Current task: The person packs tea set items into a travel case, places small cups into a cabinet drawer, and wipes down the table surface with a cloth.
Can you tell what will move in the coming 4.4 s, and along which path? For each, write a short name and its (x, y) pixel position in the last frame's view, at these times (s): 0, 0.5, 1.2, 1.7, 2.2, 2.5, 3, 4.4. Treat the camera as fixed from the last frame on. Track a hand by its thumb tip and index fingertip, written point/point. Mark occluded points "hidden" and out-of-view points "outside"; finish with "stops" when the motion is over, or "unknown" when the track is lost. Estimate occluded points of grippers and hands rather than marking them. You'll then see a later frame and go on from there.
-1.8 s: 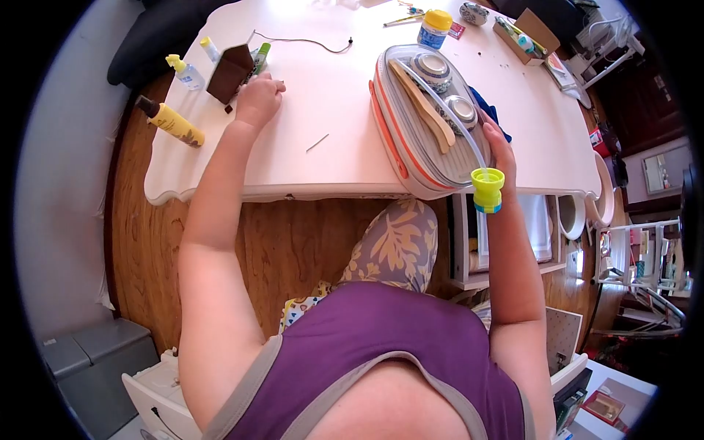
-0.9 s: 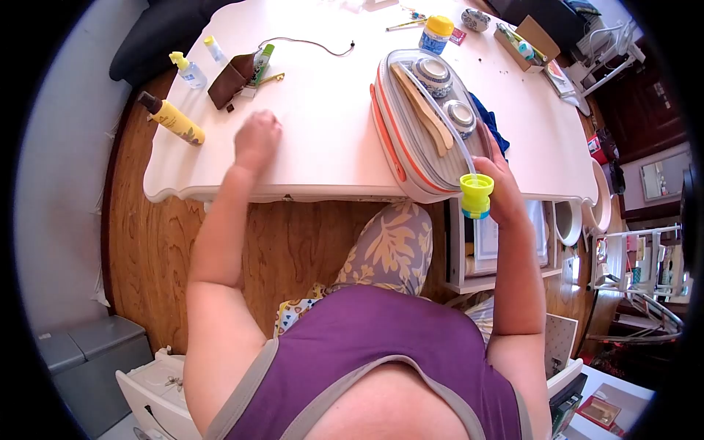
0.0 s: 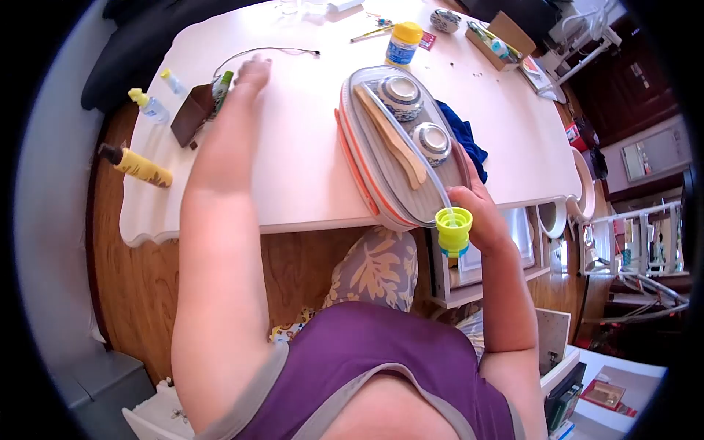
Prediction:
white and orange tea travel case with cups on its lid: (398, 147) (338, 139) (246, 102) stops
dark blue cloth: (466, 140) (466, 140) (466, 140) (442, 187) (543, 163) (527, 153) (522, 156) (535, 180)
yellow vitamin bottle with blue label: (403, 46) (403, 46) (403, 46) (403, 46) (403, 46) (407, 44) (427, 93) (457, 237)
yellow bottle cap: (408, 32) (408, 32) (408, 32) (408, 32) (408, 32) (411, 32) (435, 62) (479, 222)
left hand: (273, 59)/(269, 53) (269, 146)/(279, 128) (215, 161)/(177, 146) (404, 135)/(409, 115) (382, 126)/(377, 96) (423, 47)/(400, 14) (433, 63)/(445, 61) (487, 248)/(496, 180)
right hand: (449, 191)/(453, 143) (374, 180)/(397, 136) (393, 153)/(408, 117) (373, 194)/(365, 172) (536, 158)/(541, 153) (515, 157)/(521, 146) (515, 156)/(521, 146) (463, 276)/(452, 227)

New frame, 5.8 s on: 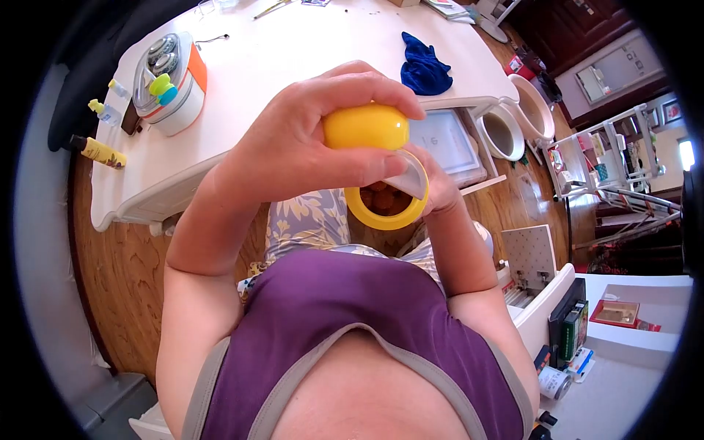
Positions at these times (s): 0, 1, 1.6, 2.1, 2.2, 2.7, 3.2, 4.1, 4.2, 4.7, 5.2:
dark blue cloth: (424, 68) (424, 68) (424, 68) (424, 68) (424, 68) (424, 68) (424, 68) (417, 60) (418, 65) (392, 61) (439, 50)
yellow vitamin bottle with blue label: (386, 192) (423, 174) (398, 157) (380, 133) (385, 141) (377, 129) (365, 135) (224, 76) stops
yellow bottle cap: (365, 128) (407, 158) (375, 130) (355, 106) (359, 117) (352, 101) (342, 111) (218, 66) stops
left hand: (383, 170)/(406, 120) (409, 202)/(421, 143) (381, 159)/(381, 96) (365, 102)/(359, 93) (369, 121)/(359, 95) (362, 108)/(354, 87) (345, 113)/(343, 95) (236, 83)/(203, 73) (236, 95)/(200, 83) (343, 78)/(352, 60) (351, 64)/(350, 43)
right hand: (418, 224)/(363, 147) (433, 158)/(392, 141) (411, 155)/(395, 136) (369, 161)/(407, 121) (375, 162)/(401, 126) (362, 156)/(401, 116) (356, 158)/(376, 127) (412, 68)/(425, 52) (414, 65)/(429, 49) (401, 65)/(396, 59) (435, 53)/(438, 45)

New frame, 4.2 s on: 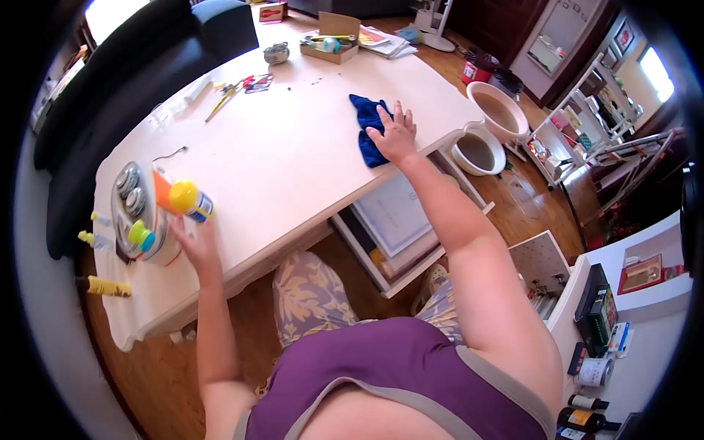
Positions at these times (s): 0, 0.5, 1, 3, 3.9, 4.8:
dark blue cloth: (372, 130) (356, 127) (387, 95) (307, 155) stops
red snack packet: (260, 84) (260, 84) (260, 84) (269, 90) (255, 102) (249, 105)
left hand: (209, 222)/(173, 216) (302, 177)/(305, 157) (306, 156)/(298, 134) (264, 95)/(259, 94) (254, 104)/(242, 109) (251, 90)/(255, 92)
right hand: (368, 132)/(378, 108) (355, 140)/(348, 135) (386, 107)/(386, 97) (339, 94)/(341, 80) unknown

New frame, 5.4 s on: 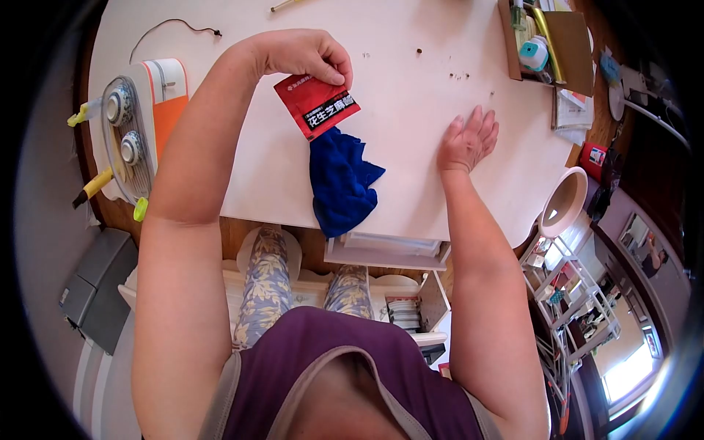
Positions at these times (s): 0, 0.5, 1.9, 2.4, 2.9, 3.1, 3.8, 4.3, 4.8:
red snack packet: (318, 103) (327, 103) (332, 103) (327, 73) (325, 68) (295, 54) (185, 11) stops
left hand: (341, 82)/(343, 88) (347, 148)/(351, 125) (341, 141)/(322, 112) (319, 89)/(317, 87) (320, 71)/(305, 56) (288, 51)/(274, 48) outside outside outside
right hand: (457, 119)/(479, 108) (455, 119)/(477, 108) (488, 146)/(508, 132) stops

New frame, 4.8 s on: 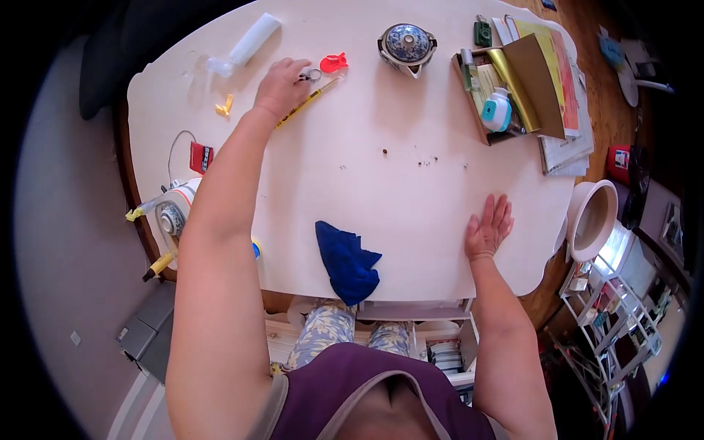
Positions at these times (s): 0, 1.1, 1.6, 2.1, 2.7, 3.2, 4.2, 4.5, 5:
cartoon figure keychain: (305, 76) (220, 135) stops
small red plastic piece: (333, 63) (337, 61) (227, 151) stops
yellow pencil in clear wrapper: (309, 99) (349, 44) (204, 83) (210, 64) (173, 53) (211, 61) (470, 308) (441, 285) (395, 249)
clear glass cup with handle: (197, 66) (197, 66) (197, 66) (197, 66) (197, 66) (209, 90) (475, 262) (522, 291) (525, 298)
small translucent plastic tube: (220, 67) (220, 67) (220, 67) hidden hidden hidden (497, 305) (493, 285) (509, 289)
left hand: (303, 82)/(306, 66) (345, 65)/(332, 58) (217, 90)/(211, 90) (218, 71)/(207, 71) (181, 62)/(178, 64) (217, 77)/(204, 83) (482, 307)/(491, 302) (473, 274)/(470, 265) (431, 225)/(428, 219)

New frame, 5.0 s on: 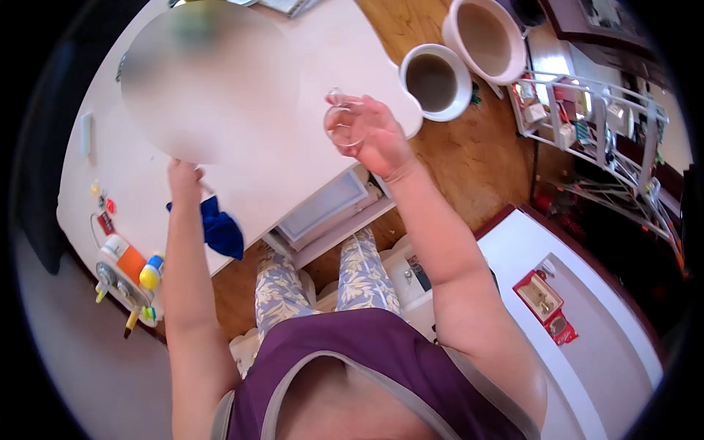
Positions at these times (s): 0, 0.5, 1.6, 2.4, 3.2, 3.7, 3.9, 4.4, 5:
yellow pencil in clear wrapper: (201, 181) (237, 124) (349, 74) (264, 194) (297, 372) (354, 368) (343, 371) (293, 375) (282, 367)
clear glass cup with handle: (345, 122) (356, 131) (493, 119) (507, 206) (358, 285) (293, 389) (293, 389) (266, 339) (267, 336)
small translucent plastic tube: (220, 123) (275, 115) (367, 63) (317, 47) hidden hidden hidden hidden hidden
left hand: (189, 141)/(194, 140) (256, 105)/(269, 110) (338, 75)/(343, 58) (263, 212)/(253, 198) (313, 377)/(311, 375) (362, 369)/(368, 363) (347, 372)/(352, 366) (299, 378)/(295, 379) (285, 369)/(283, 371)
right hand: (368, 97)/(330, 104) (382, 121)/(351, 108) (502, 121)/(501, 117) (513, 202)/(509, 199) (361, 274)/(371, 272) (295, 382)/(301, 379) (293, 384)/(298, 379) (270, 339)/(273, 335) (277, 337)/(275, 335)

